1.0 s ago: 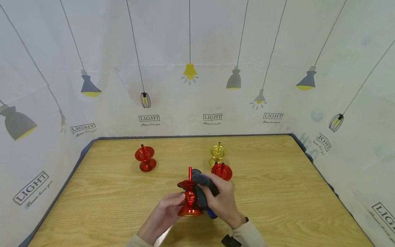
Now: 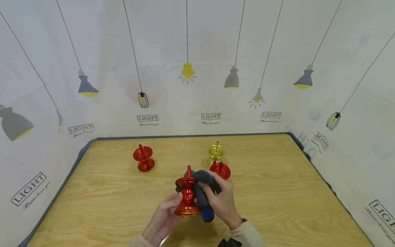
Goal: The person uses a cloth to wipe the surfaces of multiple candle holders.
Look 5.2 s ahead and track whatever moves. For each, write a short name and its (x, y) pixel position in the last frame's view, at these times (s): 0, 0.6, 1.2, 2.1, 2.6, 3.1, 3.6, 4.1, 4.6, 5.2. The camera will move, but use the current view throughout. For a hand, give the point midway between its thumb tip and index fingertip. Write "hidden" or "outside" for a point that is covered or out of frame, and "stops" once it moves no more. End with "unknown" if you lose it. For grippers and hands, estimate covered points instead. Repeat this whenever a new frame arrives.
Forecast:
red metallic candle holder: (188, 194) (188, 194) (189, 192) (189, 192) (187, 197) (189, 194) (178, 188) (179, 187) (183, 193) (185, 191)
dark gray and blue cloth: (204, 191) (199, 186) (201, 187) (200, 185) (203, 193) (200, 185) (204, 189) (193, 194) (198, 205) (200, 202)
left hand: (190, 190) (193, 188) (190, 187) (190, 189) (190, 190) (190, 189) (181, 185) (182, 183) (183, 186) (188, 186)
right hand: (200, 175) (197, 177) (198, 176) (197, 176) (198, 179) (198, 177) (207, 174) (192, 186) (195, 188) (197, 188)

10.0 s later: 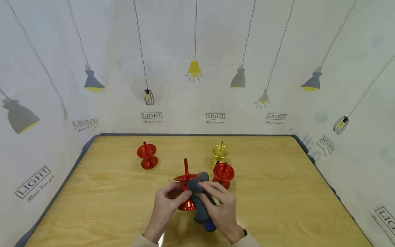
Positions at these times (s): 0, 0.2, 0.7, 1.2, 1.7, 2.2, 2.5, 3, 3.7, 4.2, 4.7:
red metallic candle holder: (186, 188) (185, 189) (186, 187) (186, 191) (187, 190) (185, 193) (187, 192) (187, 192) (187, 193) (190, 196) (190, 194)
dark gray and blue cloth: (202, 200) (201, 202) (203, 198) (200, 206) (203, 201) (201, 206) (202, 204) (201, 204) (202, 202) (205, 209) (204, 204)
left hand: (190, 183) (188, 182) (187, 181) (188, 184) (190, 185) (188, 185) (187, 184) (191, 187) (191, 189) stops
right hand: (198, 185) (198, 184) (198, 184) (199, 184) (197, 187) (199, 186) (199, 187) (199, 191) (198, 192) (203, 189) (199, 194)

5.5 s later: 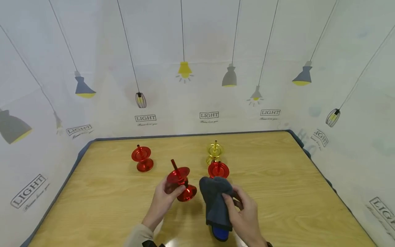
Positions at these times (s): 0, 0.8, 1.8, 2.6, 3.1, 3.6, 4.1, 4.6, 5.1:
red metallic candle holder: (181, 183) (190, 158) (189, 155) stops
red metallic candle holder: (143, 158) (143, 158) (143, 158) (175, 183) (196, 201) (198, 215) (196, 207) (194, 204) (192, 213)
dark gray and blue cloth: (217, 204) (245, 216) (226, 214) (213, 204) (217, 208) (217, 215) (214, 214) stops
left hand: (185, 177) (189, 156) (140, 155) (178, 173) (201, 195) (201, 204) (197, 200) (199, 202) (195, 200)
right hand: (222, 187) (252, 206) (232, 207) (221, 186) (218, 185) (212, 194) (210, 191) (210, 190) (206, 194)

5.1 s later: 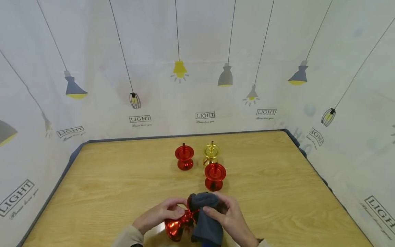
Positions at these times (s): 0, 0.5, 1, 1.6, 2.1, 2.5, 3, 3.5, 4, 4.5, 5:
red metallic candle holder: (188, 217) (188, 201) (186, 212) (188, 203) (186, 209) (184, 222) (186, 204) (183, 220) (186, 204) (186, 210) (187, 207)
left hand: (191, 203) (189, 200) (189, 206) (190, 201) (191, 206) (189, 213) (187, 200) (188, 215) (188, 201) (191, 208) (190, 206)
right hand: (202, 197) (204, 187) (202, 195) (206, 187) (203, 194) (202, 199) (204, 187) (200, 199) (203, 188) stops

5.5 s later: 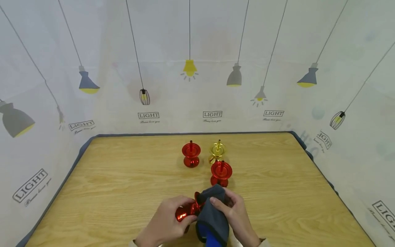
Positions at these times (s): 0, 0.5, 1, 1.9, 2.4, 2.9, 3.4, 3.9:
red metallic candle holder: (193, 208) (183, 210) (188, 206) (190, 204) (190, 205) (191, 203) (191, 203) (194, 199)
dark gray and blue cloth: (212, 214) (208, 207) (203, 198) (204, 198) (207, 202) (203, 197) (207, 199) (210, 197)
left hand: (198, 207) (186, 201) (192, 199) (193, 199) (192, 198) (194, 197) (193, 196) (195, 193)
right hand: (209, 190) (209, 188) (200, 192) (203, 189) (203, 189) (203, 188) (203, 188) (206, 185)

